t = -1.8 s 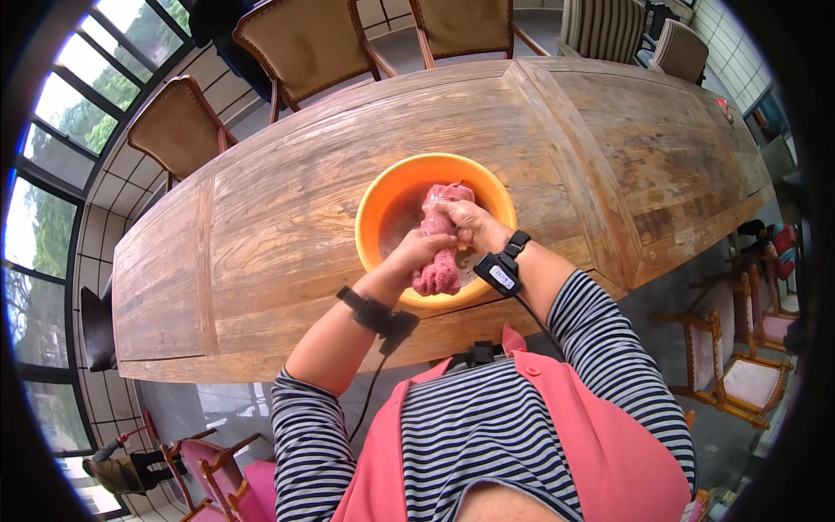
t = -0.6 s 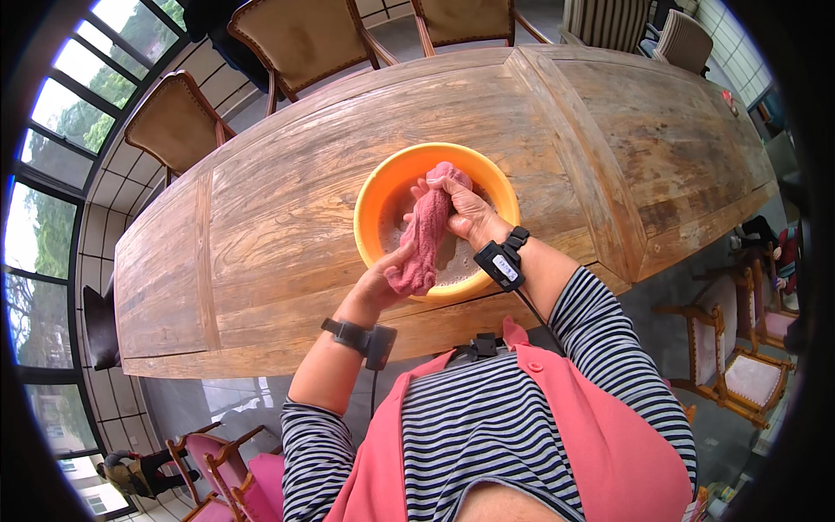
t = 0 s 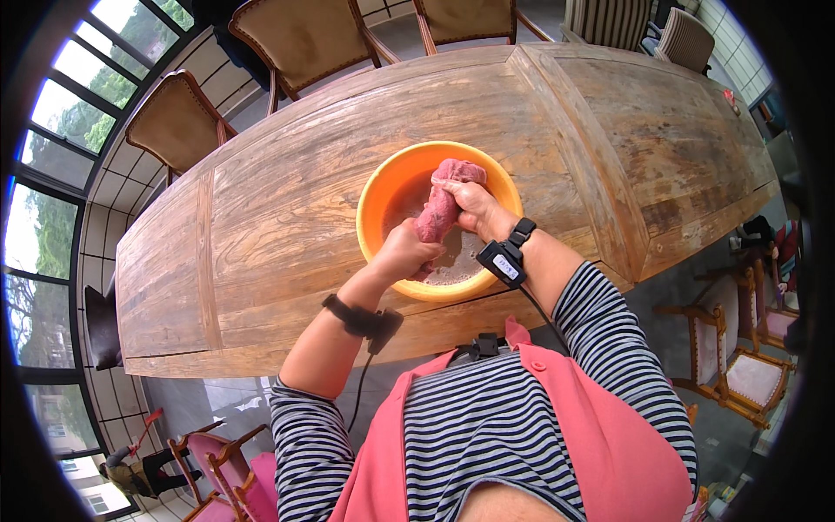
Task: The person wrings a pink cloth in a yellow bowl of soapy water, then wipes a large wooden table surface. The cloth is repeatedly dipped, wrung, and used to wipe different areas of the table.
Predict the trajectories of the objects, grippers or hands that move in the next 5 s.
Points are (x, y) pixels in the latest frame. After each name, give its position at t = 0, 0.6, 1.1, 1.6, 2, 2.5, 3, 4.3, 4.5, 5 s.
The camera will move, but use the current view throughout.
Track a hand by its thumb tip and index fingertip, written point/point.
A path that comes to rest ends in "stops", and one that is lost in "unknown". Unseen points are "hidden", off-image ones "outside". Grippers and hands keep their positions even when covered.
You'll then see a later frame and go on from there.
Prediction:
pink cloth: (438, 213) (444, 213) (436, 215) (444, 211) (453, 195) (435, 196) (431, 161) (452, 201) (451, 205) (463, 203)
left hand: (443, 252)/(431, 241) (441, 257)/(426, 245) (424, 239)/(456, 227) (457, 253)/(444, 244) (453, 261)/(433, 241) (404, 177)/(422, 189) (391, 127)/(436, 152) (447, 171)/(475, 177) (443, 168)/(475, 183) (462, 218)/(452, 205)
right hand: (434, 178)/(432, 183) (434, 186)/(433, 192) (437, 166)/(433, 173) (429, 180)/(429, 182) (430, 196)/(432, 200) (459, 175)/(474, 213) (434, 180)/(429, 167) (459, 168)/(475, 133) (461, 164)/(459, 146) (479, 209)/(477, 196)

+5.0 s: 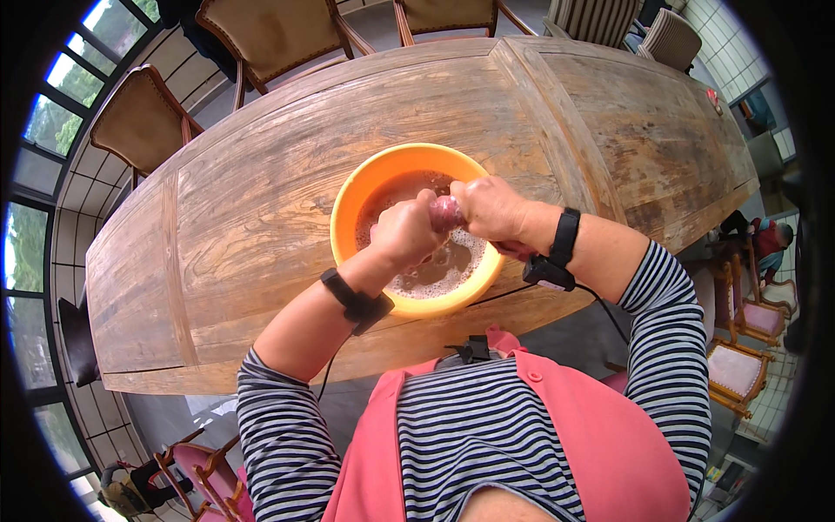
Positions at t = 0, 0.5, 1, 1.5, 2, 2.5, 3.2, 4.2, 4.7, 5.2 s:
pink cloth: (445, 211) (430, 193) (424, 200) (432, 192) (457, 214) (451, 188) (444, 202) (454, 208) (432, 238) (440, 235)
left hand: (445, 228)/(434, 214) (443, 222)/(438, 186) (421, 221)/(445, 214) (441, 228)/(435, 212) (426, 203)/(417, 187) (421, 220)/(444, 207) (454, 252)/(444, 217) (434, 213)/(420, 189) (429, 248)/(468, 239) (444, 275)/(460, 259)
right hand: (462, 218)/(460, 204) (456, 184)/(454, 175) (457, 173)/(452, 164) (462, 180)/(460, 168) (456, 238)/(452, 233) (460, 195)/(458, 181) (465, 176)/(470, 160) (448, 225)/(439, 216) (444, 197)/(445, 174) (464, 199)/(475, 166)

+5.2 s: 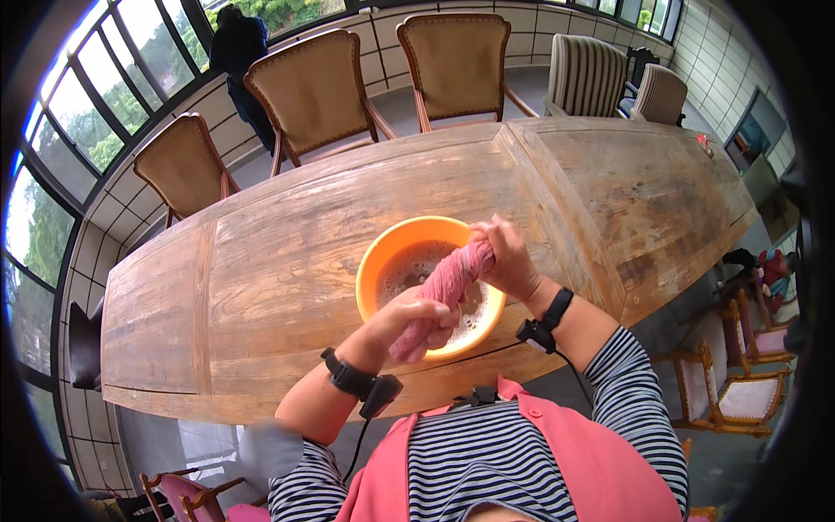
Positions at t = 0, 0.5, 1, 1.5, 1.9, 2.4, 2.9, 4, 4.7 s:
pink cloth: (446, 282) (456, 301) (474, 282) (455, 262) (460, 256) (464, 259) (461, 221) (469, 257) (463, 279)
left hand: (447, 305)/(461, 298) (444, 340)/(464, 328) (467, 344)/(482, 335) (427, 283)/(417, 260) (417, 246)/(412, 235) (433, 249)/(424, 240) (420, 240)/(399, 212) (462, 316)/(468, 279) (453, 329)/(483, 306)
right hand: (467, 258)/(475, 230) (473, 274)/(459, 252) (474, 244)/(463, 237) (474, 269)/(473, 248) (457, 280)/(447, 257) (459, 273)/(451, 263) (469, 239)/(462, 221) (492, 218)/(491, 205) (463, 217)/(465, 197)

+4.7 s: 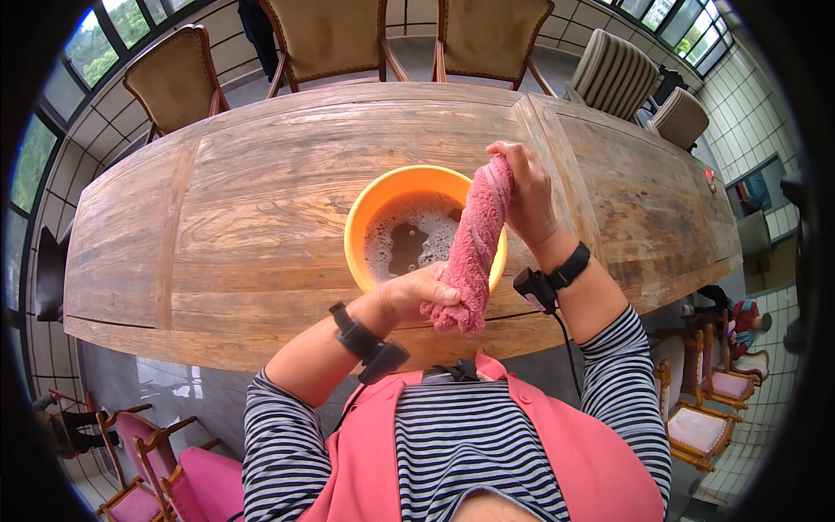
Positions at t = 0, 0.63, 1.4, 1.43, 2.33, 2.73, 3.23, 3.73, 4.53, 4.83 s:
pink cloth: (478, 241) (454, 230) (474, 234) (474, 235) (436, 243) (414, 241) (421, 285) (479, 312) (579, 353) (547, 361)
left hand: (461, 295)/(493, 276) (426, 257)/(423, 226) (441, 214)/(429, 195) (441, 213)/(429, 194) (413, 235)/(423, 209) (437, 257)/(440, 232) (408, 321)/(411, 276) (437, 297)/(430, 253) (582, 300)/(579, 324) (523, 237)/(518, 243)
right hand: (487, 175)/(496, 154) (491, 222)/(490, 206) (471, 265)/(470, 265) (471, 264)/(470, 265) (448, 238)/(438, 278) (443, 284)/(439, 269) (479, 269)/(466, 266) (549, 296)/(537, 287) (535, 362)/(544, 325) (537, 378)/(543, 343)

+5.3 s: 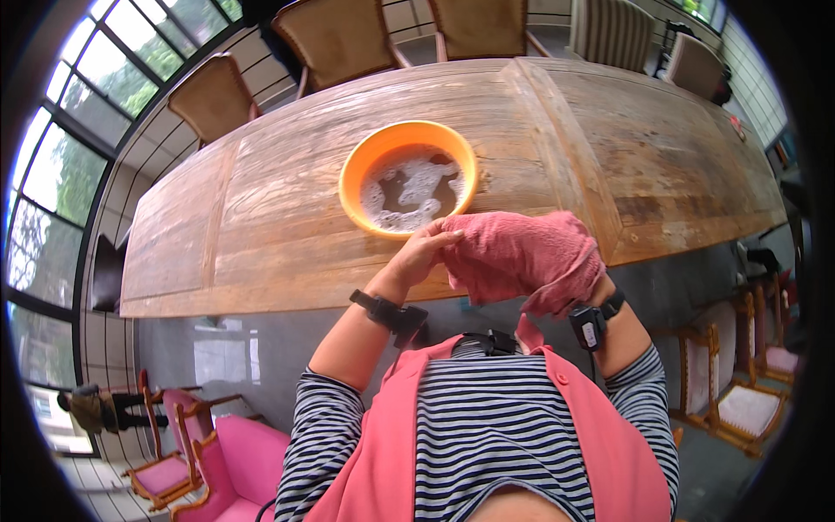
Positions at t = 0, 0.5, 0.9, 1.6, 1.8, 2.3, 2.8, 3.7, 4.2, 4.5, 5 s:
pink cloth: (519, 257) (435, 306) (305, 281) (314, 275) (315, 250) (328, 160) (327, 170) (330, 272) (333, 269) (331, 269) (234, 275)
left hand: (462, 233)/(472, 224) (386, 301)/(377, 253) (263, 260)/(247, 240) (354, 270)/(318, 254) (356, 244)/(328, 223) (360, 154)/(342, 138) (358, 175)/(349, 153) (352, 284)/(327, 262) (358, 277)/(333, 256) (345, 277)/(333, 256) (240, 280)/(226, 274)
right hand: (524, 299)/(509, 254) (496, 286)/(480, 290) (450, 264)/(439, 262) (512, 266)/(513, 236) (515, 271)/(515, 239) (518, 283)/(519, 248) (519, 278)/(519, 244) (510, 261)/(512, 232) (504, 255)/(515, 229) (475, 271)/(491, 248) (451, 262)/(475, 246)

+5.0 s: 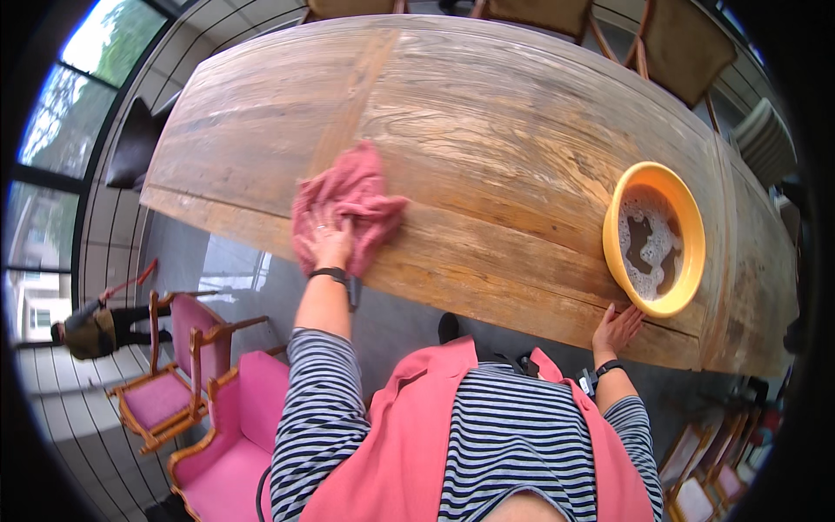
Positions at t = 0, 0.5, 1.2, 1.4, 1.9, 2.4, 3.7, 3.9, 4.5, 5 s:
pink cloth: (344, 209) (453, 187) (350, 169) (363, 188) (514, 258) (348, 231) (392, 203) (402, 200) (450, 177) (550, 185)
left hand: (354, 219)/(330, 202) (499, 205)/(482, 171) (364, 168)/(336, 159) (398, 193)/(372, 177) (501, 316)/(512, 278) (344, 269)/(337, 241) (404, 213)/(380, 184) (426, 218)/(401, 190) (480, 201)/(472, 172) (564, 208)/(569, 184)

